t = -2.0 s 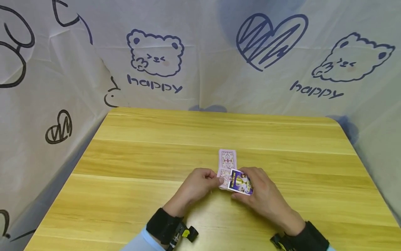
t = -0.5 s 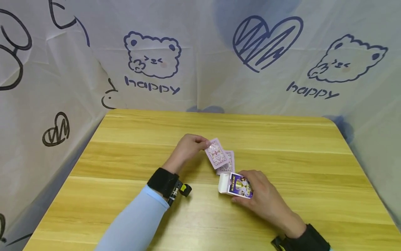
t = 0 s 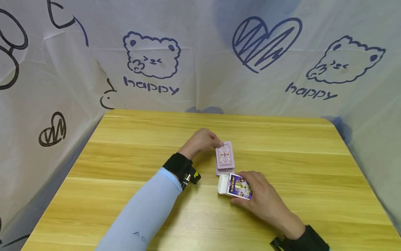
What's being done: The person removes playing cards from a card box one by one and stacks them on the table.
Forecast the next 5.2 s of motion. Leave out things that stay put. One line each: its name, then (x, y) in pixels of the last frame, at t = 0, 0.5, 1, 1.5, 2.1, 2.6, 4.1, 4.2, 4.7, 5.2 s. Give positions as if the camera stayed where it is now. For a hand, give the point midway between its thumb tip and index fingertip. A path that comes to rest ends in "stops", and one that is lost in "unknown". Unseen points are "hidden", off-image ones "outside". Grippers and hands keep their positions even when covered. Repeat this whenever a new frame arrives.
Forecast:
pink-backed playing card: (225, 155) (225, 158) (224, 159) (225, 162) stops
left hand: (219, 145) (219, 148) (219, 149) (219, 151) (219, 150) (219, 148) (219, 185) (219, 186) (218, 187) (214, 185)

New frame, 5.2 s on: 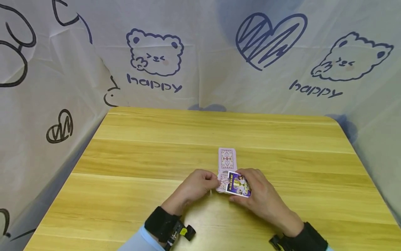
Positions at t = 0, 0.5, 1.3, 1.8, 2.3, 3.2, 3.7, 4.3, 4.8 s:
pink-backed playing card: (223, 181) (223, 178) (209, 156) (225, 151) (228, 155) (227, 159) stops
left hand: (216, 182) (215, 177) (196, 151) (215, 141) (222, 143) stops

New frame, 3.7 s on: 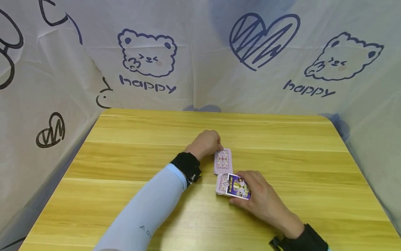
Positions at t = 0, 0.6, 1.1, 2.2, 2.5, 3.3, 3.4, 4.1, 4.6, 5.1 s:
left hand: (218, 148) (217, 148) (217, 147) (215, 178) (215, 179) (214, 176) (215, 177) (217, 185) (215, 178) (208, 170)

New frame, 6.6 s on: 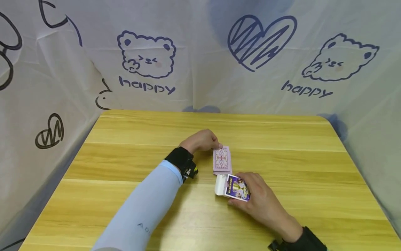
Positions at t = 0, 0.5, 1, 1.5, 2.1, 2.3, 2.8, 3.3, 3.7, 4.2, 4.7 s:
pink-backed playing card: hidden hidden hidden hidden hidden hidden hidden hidden (216, 184) (219, 181) (215, 175)
left hand: (214, 146) (216, 148) (217, 149) (218, 149) (215, 147) (213, 157) (216, 184) (215, 188) (213, 185) (212, 181) (204, 172)

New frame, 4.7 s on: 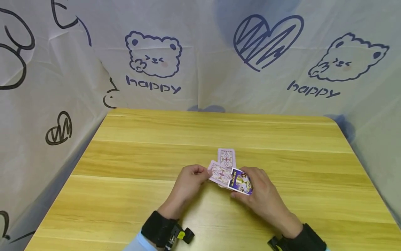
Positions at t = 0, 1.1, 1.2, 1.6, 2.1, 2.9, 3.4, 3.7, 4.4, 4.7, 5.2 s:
pink-backed playing card: (220, 174) (221, 152) (222, 153) (224, 156) (226, 160) stops
left hand: (208, 171) (213, 143) (214, 143) (220, 144) (222, 147) (221, 148) (219, 146) (216, 149) (221, 181) (221, 185) (216, 182)

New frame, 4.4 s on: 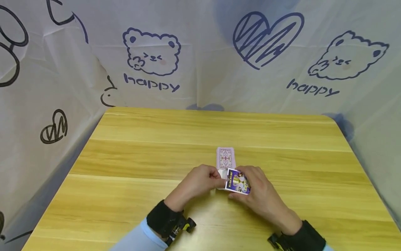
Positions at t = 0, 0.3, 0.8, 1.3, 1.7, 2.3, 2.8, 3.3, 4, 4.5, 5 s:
pink-backed playing card: hidden hidden (221, 178) (221, 175) (221, 172) (220, 170) (215, 147) (224, 155) (225, 159) stops
left hand: (220, 180) (220, 184) (216, 181) (214, 175) (210, 170) (207, 166) (205, 139) (219, 142) (219, 147) stops

